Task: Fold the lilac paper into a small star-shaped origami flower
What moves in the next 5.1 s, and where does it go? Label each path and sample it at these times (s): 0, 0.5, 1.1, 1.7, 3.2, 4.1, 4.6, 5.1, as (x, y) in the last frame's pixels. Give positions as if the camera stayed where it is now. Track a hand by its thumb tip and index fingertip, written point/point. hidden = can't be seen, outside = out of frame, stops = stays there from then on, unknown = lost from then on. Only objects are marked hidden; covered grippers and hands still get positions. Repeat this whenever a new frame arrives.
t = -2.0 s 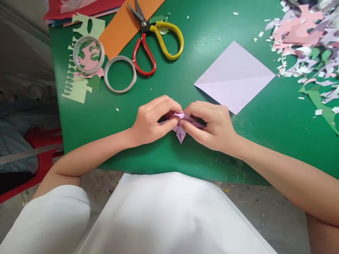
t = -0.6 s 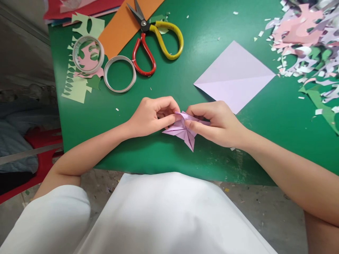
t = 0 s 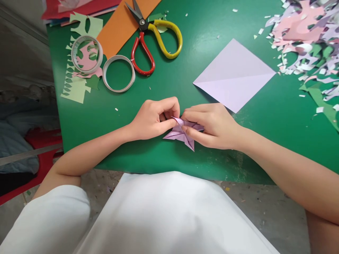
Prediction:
left hand: (177, 121)/(173, 121) (176, 118)/(176, 121) (180, 119)/(176, 122) (183, 117)/(176, 119) (187, 128)/(177, 121) (184, 115)/(178, 118) (184, 111)/(178, 116) (181, 110)/(175, 116)

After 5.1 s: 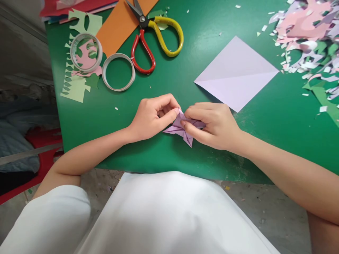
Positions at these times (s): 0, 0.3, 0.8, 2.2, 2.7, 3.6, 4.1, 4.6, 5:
folded lilac origami flower: (183, 126) (183, 128) (185, 128) (187, 130) (187, 132) (186, 133) (183, 131) (183, 131) (184, 128)
left hand: (181, 109)/(175, 116) (189, 116)/(178, 118) (185, 112)/(179, 119) (186, 122)/(179, 121) (188, 126)/(178, 124) (187, 119)/(172, 124) (183, 114)/(165, 121) (184, 109)/(168, 120) (184, 116)/(169, 122)
right hand: (184, 120)/(199, 127) (185, 119)/(200, 127) (184, 119)/(202, 127) (185, 116)/(198, 127) (185, 119)/(198, 129) (182, 121)/(192, 129) (181, 122)/(187, 129) (182, 121)/(189, 129) (183, 118)/(193, 127)

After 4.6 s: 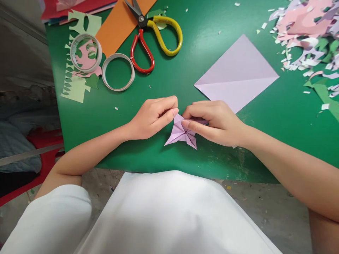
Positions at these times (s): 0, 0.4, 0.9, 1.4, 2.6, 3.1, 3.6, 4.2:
folded lilac origami flower: (183, 130) (184, 127) (183, 126) (182, 125) (184, 115) (184, 116) (181, 120) (186, 112)
left hand: (184, 108)/(167, 119) (183, 115)/(169, 121) (182, 115)/(166, 121) (188, 117)/(169, 123) (177, 107)/(180, 109) (182, 112)/(177, 106) (178, 102)/(170, 106) (175, 98)/(168, 103)
right hand: (182, 120)/(189, 128) (183, 117)/(193, 126) (182, 117)/(191, 126) (180, 118)/(191, 127) (186, 110)/(190, 107) (185, 111)/(188, 108) (184, 114)/(187, 108) (200, 96)/(198, 102)

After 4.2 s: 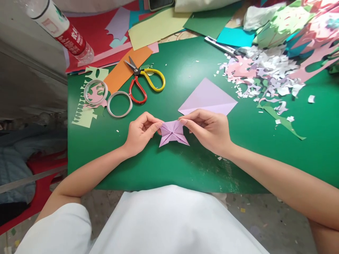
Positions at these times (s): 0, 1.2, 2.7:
left hand: (163, 122)/(158, 125) (162, 140)/(167, 138) (167, 139)/(168, 144)
right hand: (181, 120)/(180, 124) (174, 143)/(180, 146) unknown

